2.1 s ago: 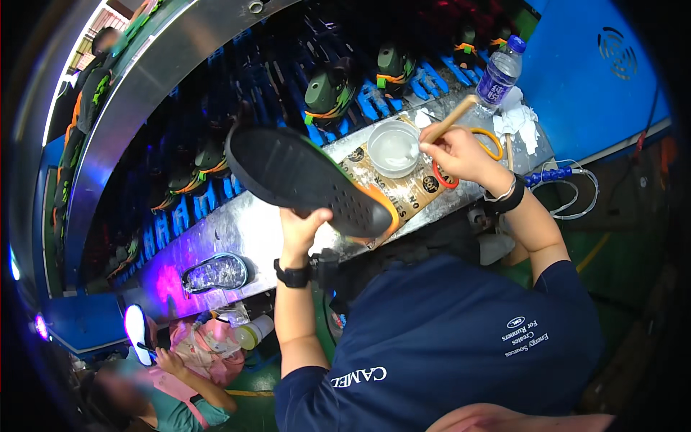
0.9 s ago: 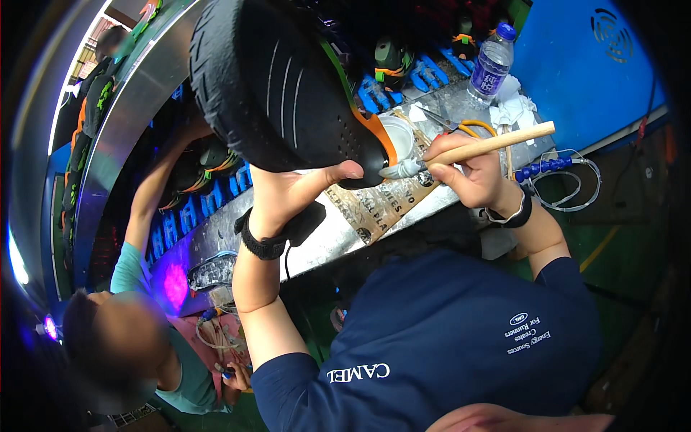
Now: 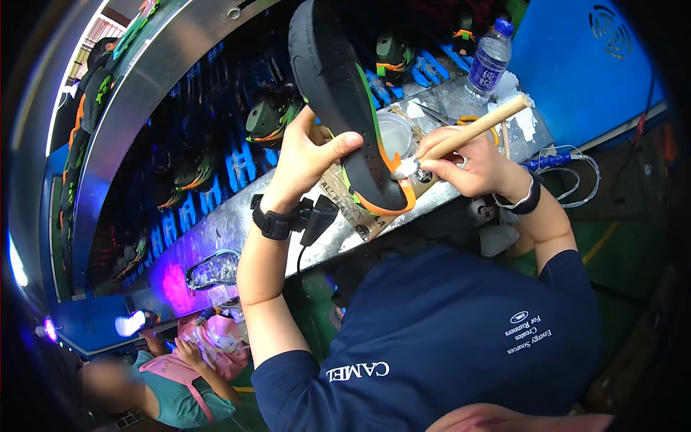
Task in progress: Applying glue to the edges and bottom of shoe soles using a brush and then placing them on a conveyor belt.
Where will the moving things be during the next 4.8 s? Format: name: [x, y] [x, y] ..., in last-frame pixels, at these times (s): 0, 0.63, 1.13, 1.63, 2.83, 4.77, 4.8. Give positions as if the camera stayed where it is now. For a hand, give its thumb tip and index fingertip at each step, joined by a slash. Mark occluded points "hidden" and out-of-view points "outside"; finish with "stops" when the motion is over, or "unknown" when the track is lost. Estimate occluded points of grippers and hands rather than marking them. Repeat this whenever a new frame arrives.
wooden-handled glue brush: [466, 134] [478, 71] [475, 147] [581, 176] [548, 149] [510, 163] [506, 162]
black sole with orange and green trim: [348, 113] [369, 131] [357, 118] outside outside hidden hidden
black sole with orange and green trim: hidden hidden hidden hidden [157, 3] [383, 128] [382, 132]
left hand: [362, 137]/[346, 103] [382, 158]/[369, 120] [372, 135]/[355, 110] unknown
right hand: [431, 165]/[426, 159] [429, 90]/[426, 81] [431, 160]/[430, 156] [569, 174]/[565, 165] [534, 141]/[531, 139] [488, 156]/[493, 130] [487, 154]/[491, 130]

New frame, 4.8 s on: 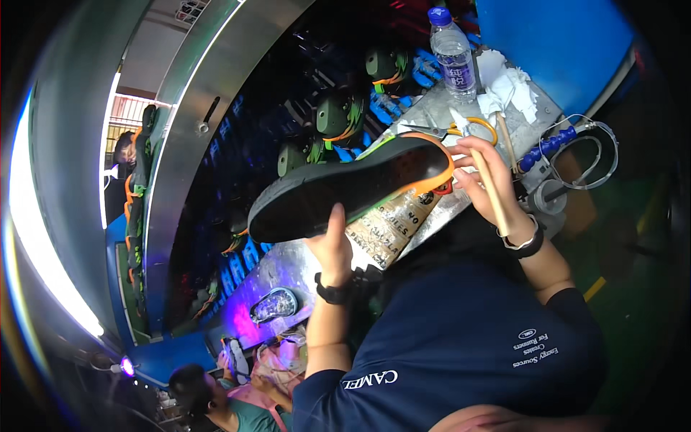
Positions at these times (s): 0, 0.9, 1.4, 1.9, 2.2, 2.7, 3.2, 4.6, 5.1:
wooden-handled glue brush: [484, 175] [403, 142] [405, 135] [400, 147] [389, 161] [405, 185] [413, 178] stops
black sole with orange and green trim: [348, 186] [371, 232] [316, 260] [324, 275] [327, 284] [328, 282] [333, 279] [343, 276] [345, 253]
left hand: [339, 205]/[318, 184] [334, 213]/[368, 202] [288, 250]/[309, 234] [299, 245]/[331, 235] [301, 243]/[336, 235] [303, 239]/[337, 233] [305, 234]/[331, 217] [324, 235]/[337, 198] [323, 215]/[321, 179]
right hand: [459, 173]/[459, 144] [381, 143]/[371, 132] [389, 160]/[391, 156] [372, 177]/[372, 172] [366, 187]/[361, 184] [380, 212]/[378, 210] [389, 200]/[386, 196] [381, 209]/[380, 206] [388, 194]/[386, 192]

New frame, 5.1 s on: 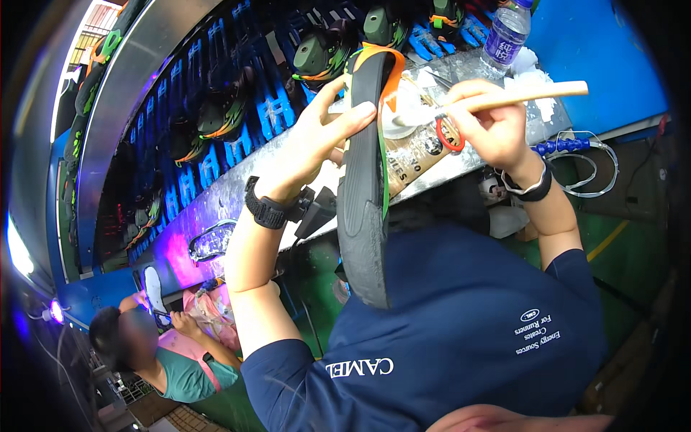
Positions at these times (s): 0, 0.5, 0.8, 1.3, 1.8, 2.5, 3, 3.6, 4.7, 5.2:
wooden-handled glue brush: [491, 100] [517, 149] [561, 121] [577, 141] [564, 126] [558, 118] [564, 132] [558, 129] [487, 79] [442, 79]
black sole with orange and green trim: [367, 173] [352, 148] [280, 110] hidden hidden hidden hidden hidden hidden hidden
black sole with orange and green trim: hidden hidden hidden outside outside outside outside hidden [261, 169] [301, 166]
left hand: [369, 110]/[354, 80] [325, 76]/[341, 64] [231, 17]/[322, 15] unknown
right hand: [452, 114]/[453, 110] [480, 167]/[475, 159] [549, 120]/[542, 111] [555, 136]/[551, 129] [549, 123]/[545, 120] [548, 115]/[543, 113] [551, 127]/[547, 123] [545, 125]/[541, 123] [456, 91]/[454, 87] [419, 98]/[422, 97]

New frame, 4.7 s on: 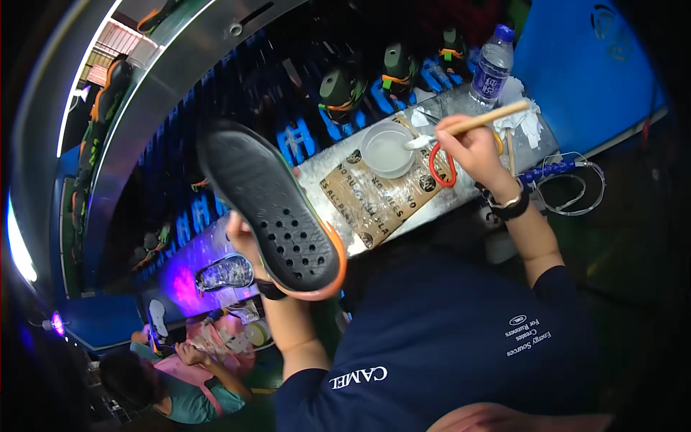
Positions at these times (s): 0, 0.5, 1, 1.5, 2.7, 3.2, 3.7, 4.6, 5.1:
wooden-handled glue brush: [470, 123] [430, 125] [455, 152] [455, 158] [457, 145] [465, 98] [466, 181] [577, 182] [588, 162]
black sole with orange and green trim: [272, 211] [305, 207] [311, 124] [316, 121] [351, 136] [370, 152] [364, 140] hidden hidden
left hand: [227, 211]/[255, 170] [283, 222]/[301, 200] [333, 181]/[306, 129] [346, 188]/[308, 121] [359, 171]/[345, 122] [376, 193]/[362, 133] [372, 181]/[354, 126] unknown
right hand: [441, 138]/[441, 134] [411, 144]/[413, 143] [418, 176]/[416, 171] [419, 178]/[417, 174] [420, 169]/[416, 164] [419, 112]/[419, 105] [423, 186]/[423, 185] [565, 178]/[563, 173] [556, 147]/[554, 145]

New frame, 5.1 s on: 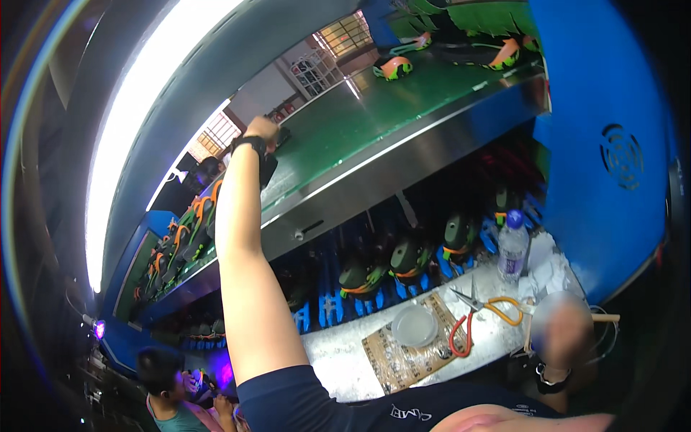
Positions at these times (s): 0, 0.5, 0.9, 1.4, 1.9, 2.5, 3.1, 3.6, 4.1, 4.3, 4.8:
wooden-handled glue brush: [594, 318] [573, 309] [565, 312] [558, 336] [527, 329] [448, 307] [445, 319] [436, 326] [436, 349] [446, 337] [444, 333]
black sole with orange and green trim: [278, 138] [274, 136] [304, 140] [290, 159] [255, 241] [340, 371] [363, 374] [352, 384] stops
left hand: [288, 127]/[282, 136] [293, 138]/[289, 139] [280, 154]/[278, 155] [311, 152]/[296, 152] [250, 238]/[261, 220] [333, 367]/[349, 346] [355, 350]/[378, 352] [356, 356]/[382, 359] [354, 354]/[380, 357] [353, 356]/[379, 354] [357, 359]/[382, 341]
right hand: [560, 313]/[560, 310] [565, 306]/[564, 303] [555, 309]/[553, 305] [546, 335]/[547, 330] [503, 334]/[504, 326] [431, 320]/[435, 319] [421, 328]/[420, 322] [407, 334]/[406, 328] [411, 358]/[410, 355] [415, 346]/[414, 342] [419, 339]/[419, 336]

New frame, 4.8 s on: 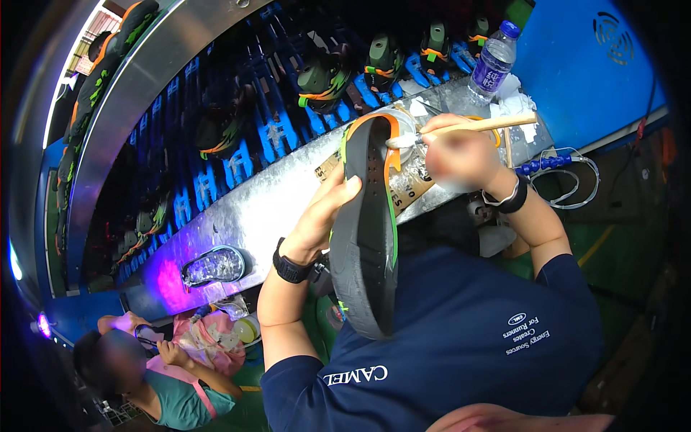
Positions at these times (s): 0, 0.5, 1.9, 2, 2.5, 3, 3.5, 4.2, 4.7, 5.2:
wooden-handled glue brush: [464, 129] [472, 180] [572, 155] [574, 155] [566, 145] [557, 140] [556, 141] [550, 146] [486, 112] [439, 112]
black sole with orange and green trim: [366, 225] [365, 209] outside outside outside outside outside outside hidden hidden
black sole with orange and green trim: hidden hidden hidden hidden outside outside outside hidden [291, 164] [278, 171]
left hand: [358, 175]/[370, 152] [362, 162]/[367, 138] unknown
right hand: [428, 140]/[428, 136] [434, 202]/[431, 197] [552, 145]/[547, 137] [552, 145]/[546, 138] [543, 137]/[537, 134] [548, 135]/[544, 134] [546, 138]/[542, 135] [542, 142]/[536, 138] [450, 122]/[450, 121] [417, 129]/[417, 129]

